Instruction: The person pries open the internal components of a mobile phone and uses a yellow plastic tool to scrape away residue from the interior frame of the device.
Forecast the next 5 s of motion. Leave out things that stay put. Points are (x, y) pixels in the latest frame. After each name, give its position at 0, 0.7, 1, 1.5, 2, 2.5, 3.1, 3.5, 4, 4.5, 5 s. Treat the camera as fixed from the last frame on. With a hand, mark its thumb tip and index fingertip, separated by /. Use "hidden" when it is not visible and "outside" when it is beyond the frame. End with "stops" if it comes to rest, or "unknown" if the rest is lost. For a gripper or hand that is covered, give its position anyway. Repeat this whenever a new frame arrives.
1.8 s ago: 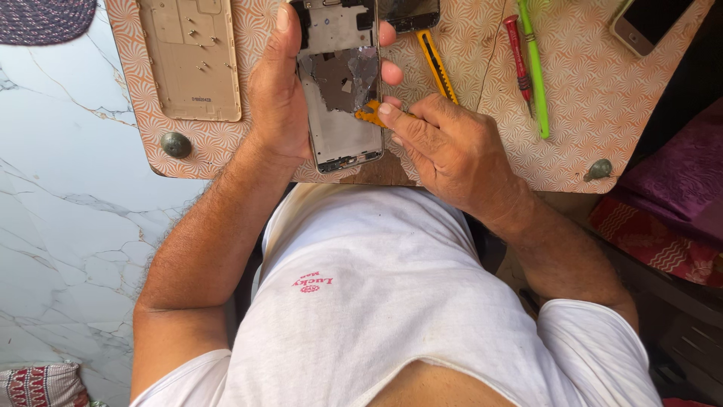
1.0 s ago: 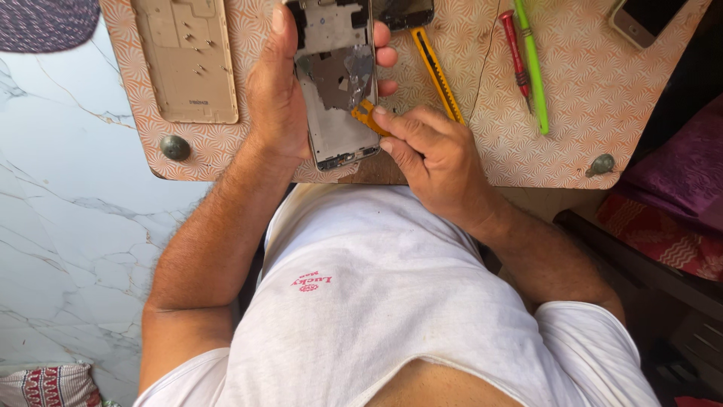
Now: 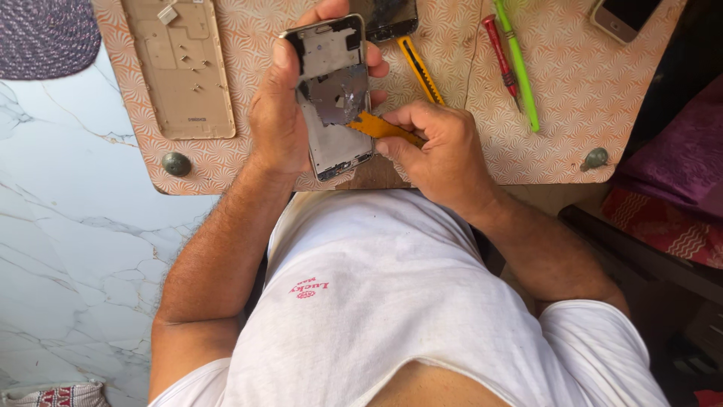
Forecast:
flat yellow scraper tool: (384, 129) (374, 121) (388, 127) (380, 124) (406, 135) (391, 126) (406, 121) (389, 115) (410, 111) (386, 113) (455, 126)
right hand: (377, 144)/(386, 122) (379, 135)/(389, 117) (379, 141)/(383, 123) (377, 127)/(387, 115) (382, 131)/(388, 114) (387, 112)/(389, 100) (384, 118)/(390, 100) (385, 103)/(387, 86) (386, 111)/(390, 84) (391, 98)/(389, 81) (419, 129)/(440, 87)

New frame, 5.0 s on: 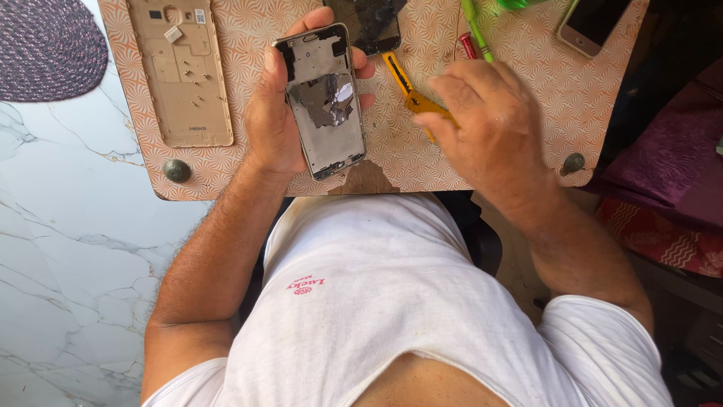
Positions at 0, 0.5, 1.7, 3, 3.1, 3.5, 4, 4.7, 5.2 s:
opened phone chassis: (323, 101) (328, 103) (327, 108) (313, 101) (316, 101) (318, 97) (324, 94) (331, 98) (339, 104)
flat yellow scraper tool: (432, 109) (442, 127) stops
small copper-backed foil scrap: hidden hidden hidden hidden hidden hidden (322, 98) (334, 108) (344, 113)
left hand: (265, 59)/(321, 22) (279, 71)/(332, 27) (281, 59)/(332, 29) (254, 65)/(317, 24) (261, 64)/(319, 26) (269, 61)/(322, 26) (280, 65)/(327, 25) (291, 96)/(315, 31) (313, 105)/(333, 34)
right hand: (410, 130)/(427, 90) (340, 109)/(355, 101) (339, 124)/(351, 132) (292, 116)/(297, 89) (299, 106)/(304, 91) (315, 91)/(327, 96) (326, 95)/(337, 104) (344, 104)/(359, 115) (360, 122)/(351, 105)

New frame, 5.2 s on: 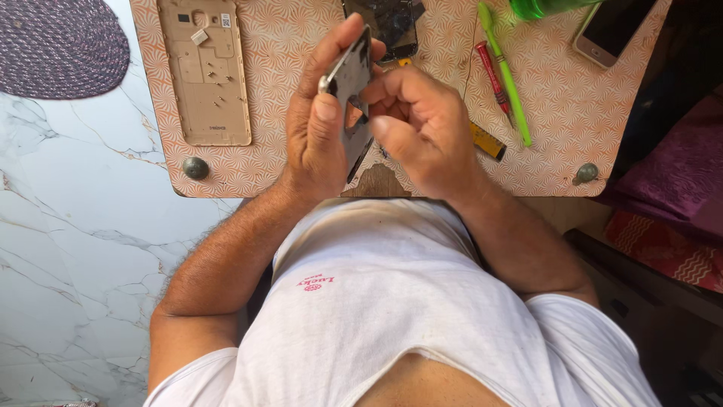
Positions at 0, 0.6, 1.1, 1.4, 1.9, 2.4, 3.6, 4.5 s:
opened phone chassis: (351, 104) (357, 104) (256, 85) (288, 84) (282, 85) (257, 82) (318, 101) (322, 102)
flat yellow scraper tool: (486, 140) (486, 140) hidden hidden hidden (457, 118) (349, 125) (350, 132)
small copper-backed foil scrap: (355, 114) (379, 133) (399, 148) (376, 127) (366, 87) (366, 87) (366, 87) hidden
left hand: (326, 104)/(348, 37) (331, 112)/(356, 45) (177, 61)/(237, 11) (214, 62)/(268, 3) (212, 71)/(276, 32) (170, 80)/(231, 39) (249, 55)/(327, 40) (259, 51)/(335, 42)
right hand: (370, 122)/(362, 106) (350, 121)/(367, 133) (399, 132)/(411, 150) (371, 140)/(387, 128) (396, 100)/(401, 92) (451, 139)/(464, 110) (365, 155)/(349, 125) (362, 151)/(338, 127)

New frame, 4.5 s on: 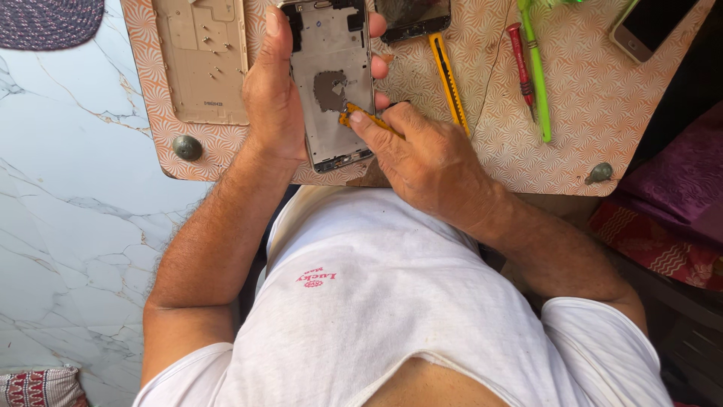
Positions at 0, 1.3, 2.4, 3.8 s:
opened phone chassis: (333, 83) (347, 91) (341, 86) (365, 96)
flat yellow scraper tool: (364, 119) (360, 113) (384, 105) (403, 116)
left hand: (265, 17)/(350, 11) (281, 21)/(355, 4) (280, 29)/(351, 3) (345, 61)/(363, 42)
right hand: (374, 139)/(351, 114) (371, 136)/(350, 108) (382, 123)/(380, 90) (398, 126)/(400, 86)

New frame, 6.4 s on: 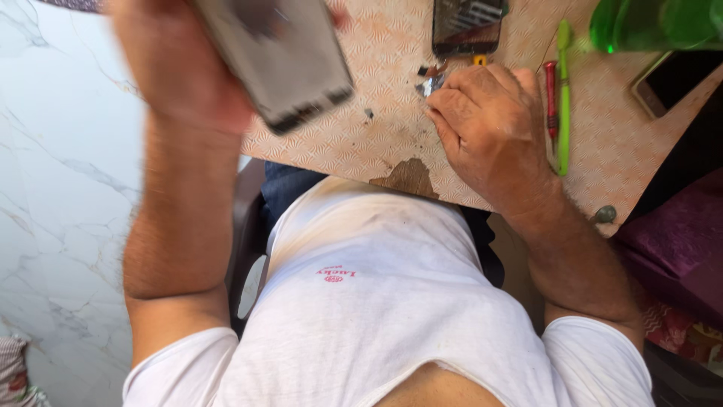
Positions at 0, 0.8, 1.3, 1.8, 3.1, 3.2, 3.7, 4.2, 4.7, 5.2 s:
opened phone chassis: (271, 34) (358, 57) (356, 55) (310, 26) (392, 74) stops
flat yellow scraper tool: hidden (515, 116) (518, 120) (509, 113) (515, 137) (518, 132) (564, 109) (566, 113) (570, 124) (425, 206)
black phone screen glass: (467, 25) (467, 25) (467, 25) (467, 25) (475, 46) (472, 40) (461, 33) (462, 38) outside (386, 41)
left hand: outside outside/(374, 5) (297, 17)/(371, 4) outside outside outside outside outside outside outside
right hand: (426, 111)/(431, 103) (509, 135)/(525, 106) (514, 128)/(528, 113) (487, 119)/(514, 90) (464, 121)/(551, 56) (458, 123)/(550, 57) (509, 98)/(520, 79) (513, 102)/(524, 93) (510, 90)/(531, 85) (378, 153)/(412, 133)

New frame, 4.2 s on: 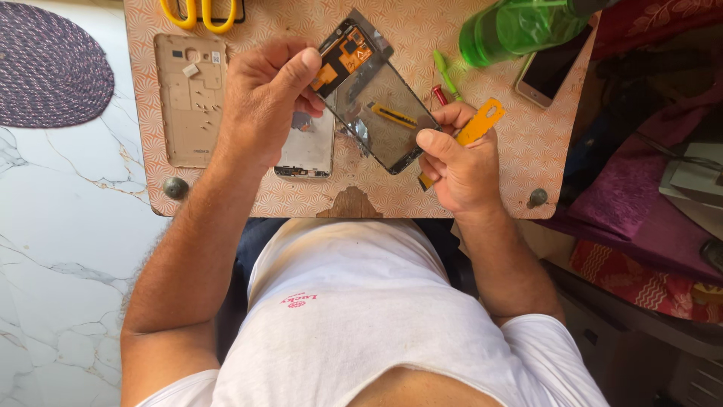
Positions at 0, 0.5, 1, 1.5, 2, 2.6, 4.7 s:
flat yellow scraper tool: (470, 132) (470, 140) (366, 229) (405, 175) (427, 152) (427, 95) (463, 155)
black phone screen glass: (374, 96) (373, 67) (307, 111) (311, 116) (321, 115) (258, 97) (395, 72)
left hand: (311, 55)/(320, 51) (317, 63)/(306, 33) (242, 66)/(311, 43) (236, 65)/(327, 52) (238, 61)/(308, 63) (167, 59)/(238, 47) unknown
right hand: (426, 134)/(434, 125) (417, 125)/(431, 118) (322, 194)/(336, 172) (345, 183)/(364, 143) (372, 168)/(378, 136) (392, 110)/(406, 79) (451, 168)/(468, 138)

